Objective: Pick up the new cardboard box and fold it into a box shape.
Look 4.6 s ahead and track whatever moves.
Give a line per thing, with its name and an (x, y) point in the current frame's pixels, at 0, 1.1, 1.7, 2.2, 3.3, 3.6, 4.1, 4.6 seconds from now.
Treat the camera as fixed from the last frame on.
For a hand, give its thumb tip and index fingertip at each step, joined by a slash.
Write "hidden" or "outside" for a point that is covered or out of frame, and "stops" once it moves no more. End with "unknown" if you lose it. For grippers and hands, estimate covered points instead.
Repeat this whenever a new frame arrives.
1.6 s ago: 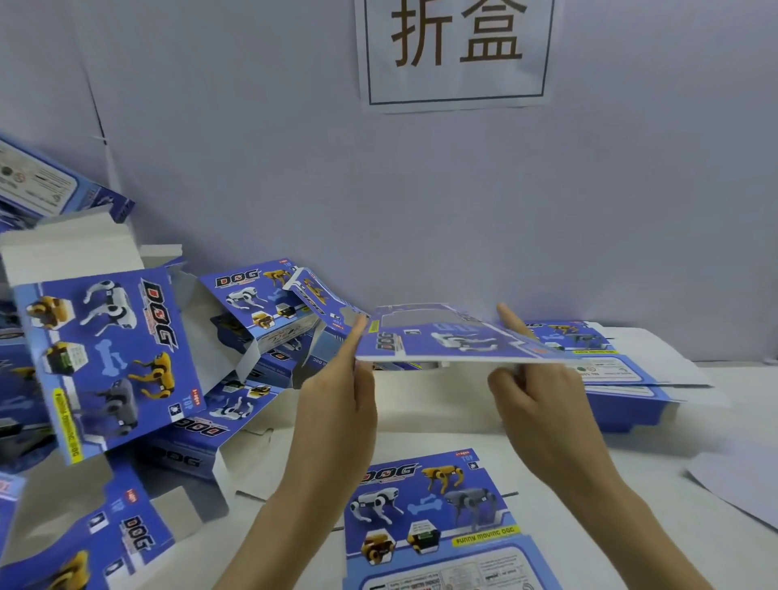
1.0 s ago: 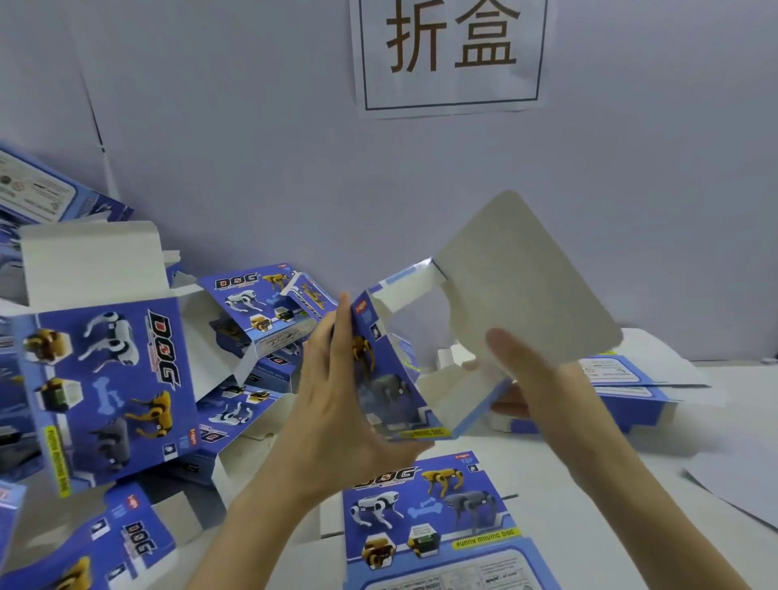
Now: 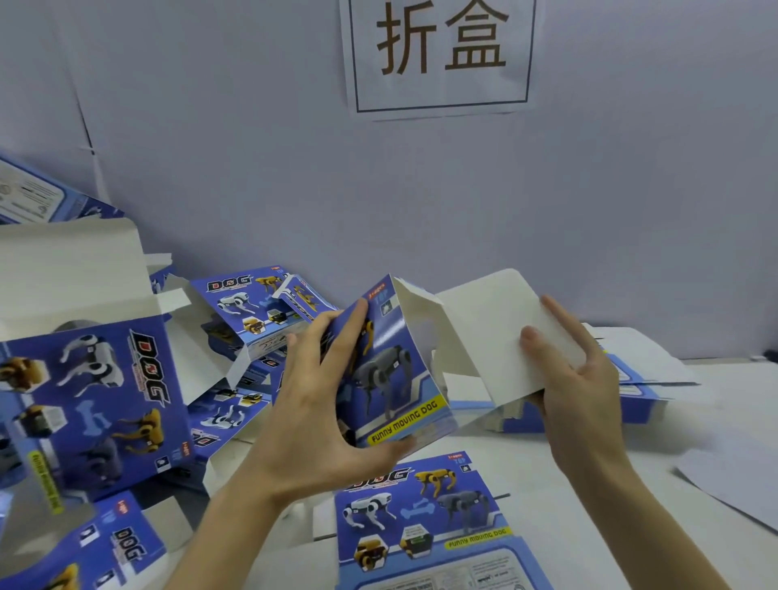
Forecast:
blue robot dog cardboard box: (395, 365) (391, 369) (375, 371) (368, 375) (417, 320) (372, 323) (406, 432) (396, 448)
left hand: (413, 442)/(365, 300) (416, 446)/(372, 304) (442, 434)/(385, 302) (434, 438)/(377, 301) (381, 346)/(288, 270) (359, 339)/(352, 342) (380, 384)/(354, 324) (321, 394)/(341, 377)
right hand: (530, 324)/(548, 294) (538, 321)/(523, 305) (466, 339)/(452, 296) (406, 406)/(431, 300) (487, 333)/(511, 301) (437, 398)/(425, 367) (468, 371)/(467, 313) (462, 393)/(462, 333)

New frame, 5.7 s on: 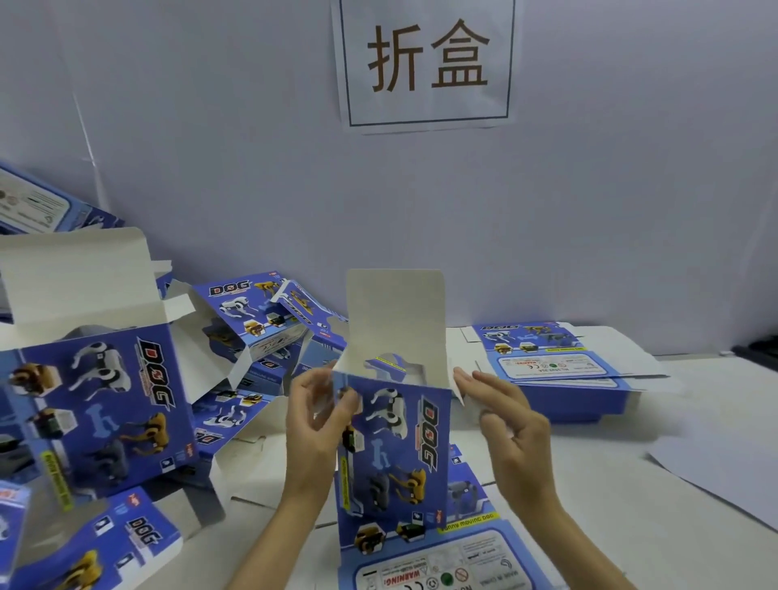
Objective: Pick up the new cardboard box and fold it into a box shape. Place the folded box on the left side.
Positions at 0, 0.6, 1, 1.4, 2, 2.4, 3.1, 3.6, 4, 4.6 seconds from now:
blue robot dog cardboard box: (394, 444) (409, 441) (410, 444) (414, 447) (411, 443) (404, 439) (364, 347) (210, 288) (231, 313) (248, 307)
left hand: (362, 395)/(339, 369) (415, 439)/(376, 382) (417, 440)/(373, 384) (411, 445)/(379, 391) (410, 442)/(386, 391) (416, 445)/(389, 397) (346, 377)/(356, 379) (266, 345)/(188, 327) (278, 357)/(183, 361) (313, 373)/(304, 319)
right hand: (481, 411)/(457, 376) (416, 291)/(426, 289) (415, 302)/(418, 314) (425, 311)/(429, 324) (426, 309)/(415, 302) (415, 299)/(405, 289) (386, 388)/(412, 325) (415, 356)/(407, 328) (409, 414)/(404, 386) (408, 431)/(394, 411)

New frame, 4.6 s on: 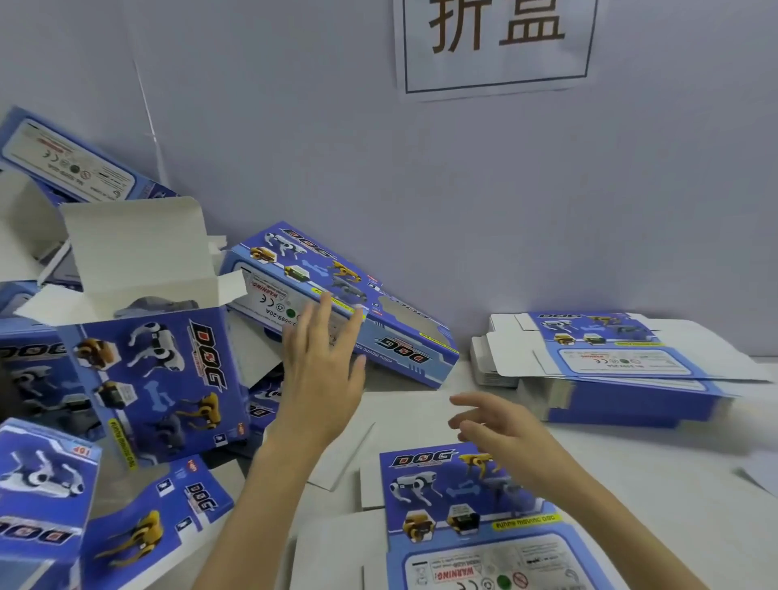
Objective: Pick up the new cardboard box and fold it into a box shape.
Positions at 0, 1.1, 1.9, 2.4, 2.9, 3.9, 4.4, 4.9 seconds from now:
blue robot dog cardboard box: (304, 282) (311, 395) stops
blue robot dog cardboard box: (158, 383) (158, 383) (128, 504) (226, 176) (169, 345) stops
blue robot dog cardboard box: (472, 513) (472, 513) (472, 513) (472, 513) (450, 516) (466, 304) (485, 305) (513, 269)
left hand: (363, 354)/(355, 299) (445, 474)/(439, 435) (447, 468)/(435, 455) unknown
right hand: (461, 421)/(445, 399) (400, 434)/(429, 329) (240, 478)/(206, 467) (269, 235)/(260, 230) (393, 322)/(369, 310) (502, 312)/(512, 293) (537, 299)/(518, 304) (525, 313)/(532, 295)

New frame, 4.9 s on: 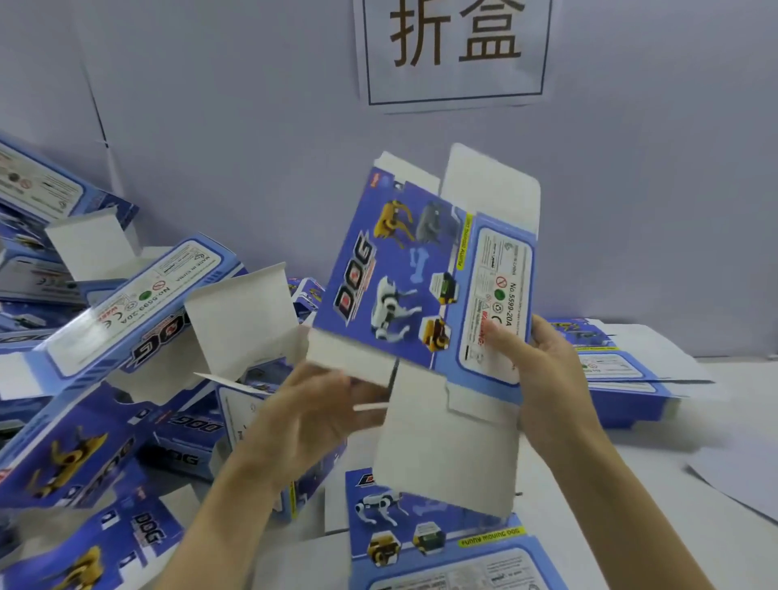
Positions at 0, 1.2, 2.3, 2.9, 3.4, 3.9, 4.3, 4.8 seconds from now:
blue robot dog cardboard box: (425, 292) (385, 318) (441, 369) (462, 366) (494, 357) (475, 351) (436, 357) (418, 367)
left hand: (361, 377)/(387, 350) (403, 339)/(407, 322) (398, 350)/(381, 331) (404, 359)/(366, 314) (456, 428)/(405, 336) (462, 386)/(401, 306) (400, 314)/(397, 332) (390, 335)/(388, 329)
right hand: (483, 323)/(491, 305) (452, 358)/(450, 311) (481, 346)/(490, 347) (502, 339)/(501, 327) (581, 321)/(503, 315) (511, 313)/(498, 353) (495, 323)/(511, 374) (471, 341)/(461, 312)

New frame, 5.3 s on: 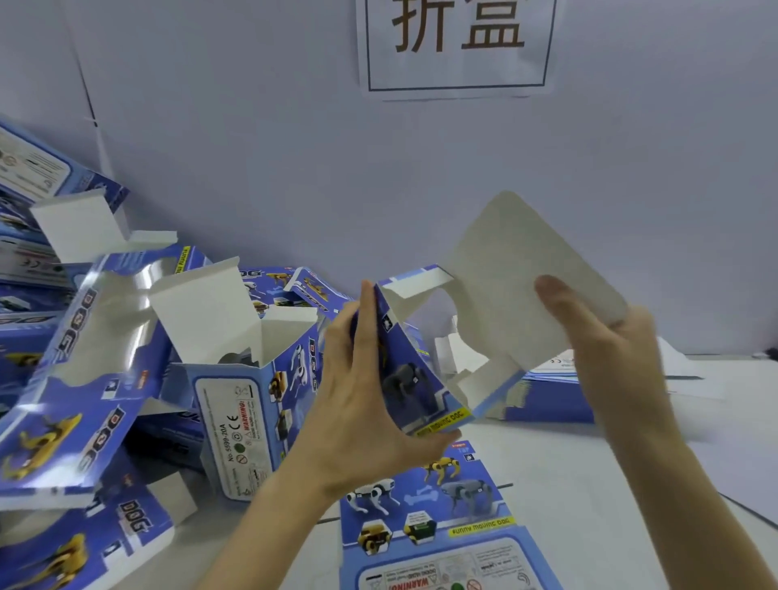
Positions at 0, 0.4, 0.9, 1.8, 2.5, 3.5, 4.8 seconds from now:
blue robot dog cardboard box: (438, 359) (464, 370) (441, 357) (416, 347) (419, 347) (432, 367) (462, 293)
left hand: (466, 431)/(371, 273) (486, 450)/(385, 271) (479, 437)/(406, 269) (478, 414)/(382, 265) (455, 415)/(369, 267) (483, 451)/(414, 289) (417, 347)/(349, 317)
right hand: (546, 279)/(531, 286) (494, 388)/(460, 384) (562, 300)/(565, 271) (451, 338)/(431, 280) (415, 392)/(407, 296) (433, 388)/(422, 285) (495, 316)/(546, 272)

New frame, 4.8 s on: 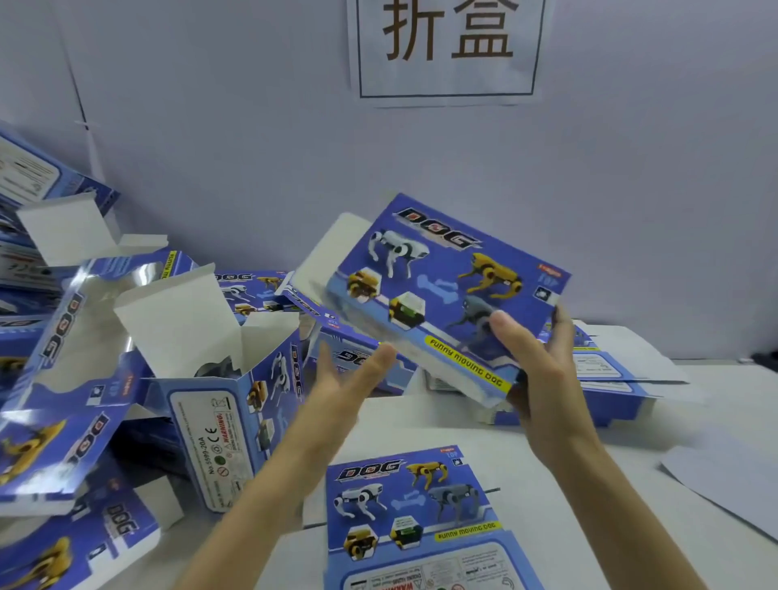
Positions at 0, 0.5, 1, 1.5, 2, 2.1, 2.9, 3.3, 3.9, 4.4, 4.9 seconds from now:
blue robot dog cardboard box: (447, 298) (438, 355) (432, 367) (450, 357) (437, 356) (419, 355) (401, 343) (437, 382) (416, 365) (421, 375) (396, 382)
left hand: (400, 353)/(338, 321) (412, 413)/(368, 323) (398, 403)/(387, 328) (418, 353)/(404, 321) (357, 344)/(356, 326) (350, 341)/(353, 344) (410, 415)/(331, 282) (441, 456)/(355, 288) (424, 448)/(366, 298) (428, 461)/(393, 316) (431, 402)/(331, 298)
right hand: (479, 321)/(530, 278) (515, 309)/(468, 298) (512, 331)/(490, 368) (508, 331)/(521, 387) (497, 332)/(508, 390) (484, 335)/(497, 391) (479, 318)/(474, 341) (466, 364)/(458, 369) (549, 298)/(575, 261) (582, 283)/(551, 281) (505, 311)/(522, 259)

